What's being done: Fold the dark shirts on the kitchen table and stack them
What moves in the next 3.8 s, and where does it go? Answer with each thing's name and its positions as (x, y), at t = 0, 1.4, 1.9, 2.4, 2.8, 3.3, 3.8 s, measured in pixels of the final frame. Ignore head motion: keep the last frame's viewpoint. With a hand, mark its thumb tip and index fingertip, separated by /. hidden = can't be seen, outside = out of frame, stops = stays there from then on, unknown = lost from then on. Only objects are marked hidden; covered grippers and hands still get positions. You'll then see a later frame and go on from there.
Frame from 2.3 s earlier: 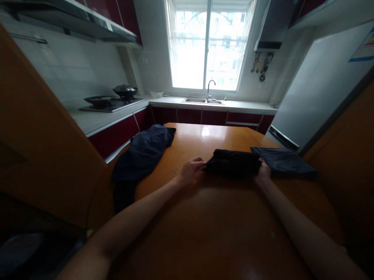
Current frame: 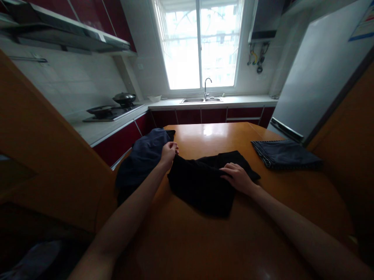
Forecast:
black shirt: (207, 182) (213, 195) (192, 182) (171, 171) (155, 161) (144, 156) (144, 156)
left hand: (182, 142)/(182, 147) (186, 178)/(187, 172) unknown
right hand: (222, 175)/(219, 172) (243, 154)/(240, 163) (247, 153)/(241, 156) (240, 156)/(237, 159) (239, 158)/(236, 160) (274, 156)/(274, 157) (275, 155)/(277, 156)

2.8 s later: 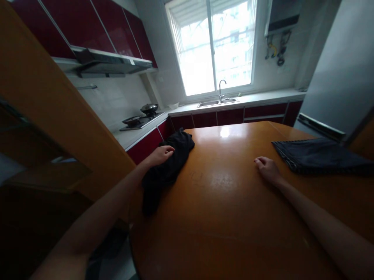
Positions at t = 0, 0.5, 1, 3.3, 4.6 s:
black shirt: (172, 162) (164, 157) stops
gray-blue shirt with white piping: (320, 156) (325, 151) (322, 151) (220, 162) (219, 184)
left hand: (175, 154)/(176, 152) (224, 172)/(226, 175) (222, 174)/(225, 176) (197, 144)/(198, 148) (194, 153)/(193, 153)
right hand: (255, 159)/(253, 161) (300, 156)/(299, 158) (301, 156)/(304, 156) (239, 178)/(235, 181) (246, 185)/(248, 188)

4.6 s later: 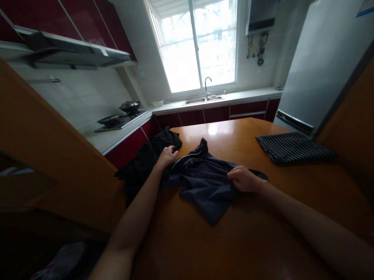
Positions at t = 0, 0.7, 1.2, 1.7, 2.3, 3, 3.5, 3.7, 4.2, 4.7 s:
gray-blue shirt with white piping: (209, 183) (208, 190) (140, 62) (145, 108) (151, 159) stops
black shirt with white stripes: (292, 148) (292, 148) (292, 148) (292, 148) (295, 144) (224, 177) (175, 127) (157, 109) (163, 152) (163, 148)
left hand: (183, 153)/(181, 153) (201, 166)/(198, 167) (105, 40)/(102, 32) unknown
right hand: (235, 181)/(237, 184) (232, 179)/(228, 181) (223, 180)/(215, 171) (224, 169)/(219, 166) (273, 149)/(270, 150) (238, 155)/(232, 160) (244, 154)/(240, 155) (239, 157)/(236, 158) (235, 163)/(233, 163) (234, 163)/(231, 164)

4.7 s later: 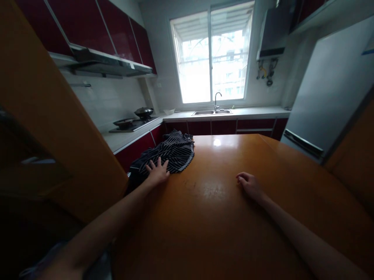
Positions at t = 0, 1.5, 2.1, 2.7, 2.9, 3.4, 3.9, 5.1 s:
black shirt with white stripes: (172, 153) (170, 155) (173, 157) (197, 160) (203, 162) (214, 160) (219, 159) (228, 155)
left hand: (171, 171)/(170, 161) (214, 174)/(216, 174) (193, 167)/(196, 166) (220, 172)/(222, 172) (200, 167)/(200, 164) (224, 181)/(229, 176) (205, 169)/(207, 164) (193, 161)/(192, 155)
right hand: (239, 177)/(236, 178) (226, 182)/(223, 175) (226, 182)/(223, 175) (226, 177)/(222, 172) (219, 186)/(216, 181) (243, 165)/(246, 173) (222, 183)/(220, 177) (245, 169)/(249, 166)

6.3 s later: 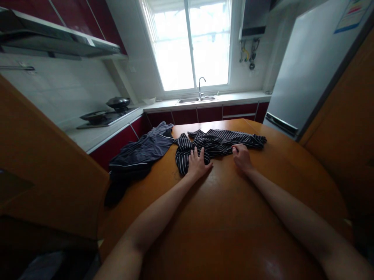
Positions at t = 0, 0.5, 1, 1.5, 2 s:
black shirt with white stripes: (213, 145) (213, 147) (214, 159) (217, 162) (231, 160)
left hand: (212, 162)/(204, 147) (222, 171)/(231, 163) (233, 175)/(232, 179) (201, 155)/(203, 151) (209, 157)/(211, 156)
right hand: (234, 147)/(231, 147) (242, 144)/(236, 144) (231, 146)/(229, 145) (238, 148)/(238, 149) (303, 180)/(302, 180)

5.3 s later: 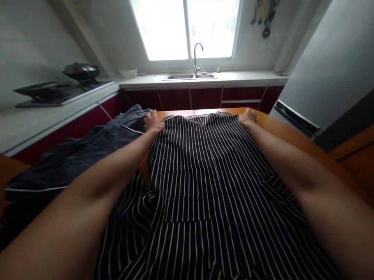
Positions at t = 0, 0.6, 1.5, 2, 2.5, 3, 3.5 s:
black shirt with white stripes: (205, 191) (206, 190) (213, 192) (205, 234) (206, 242) (202, 198) (202, 197)
left hand: (165, 123)/(159, 113) (183, 131)/(179, 127) outside outside (170, 157)/(174, 156) (195, 128)/(194, 129) (198, 124)/(199, 123)
right hand: (239, 115)/(243, 113) (222, 133)/(225, 127) outside outside (232, 166)/(229, 167) (206, 138)/(209, 131) (205, 137)/(210, 131)

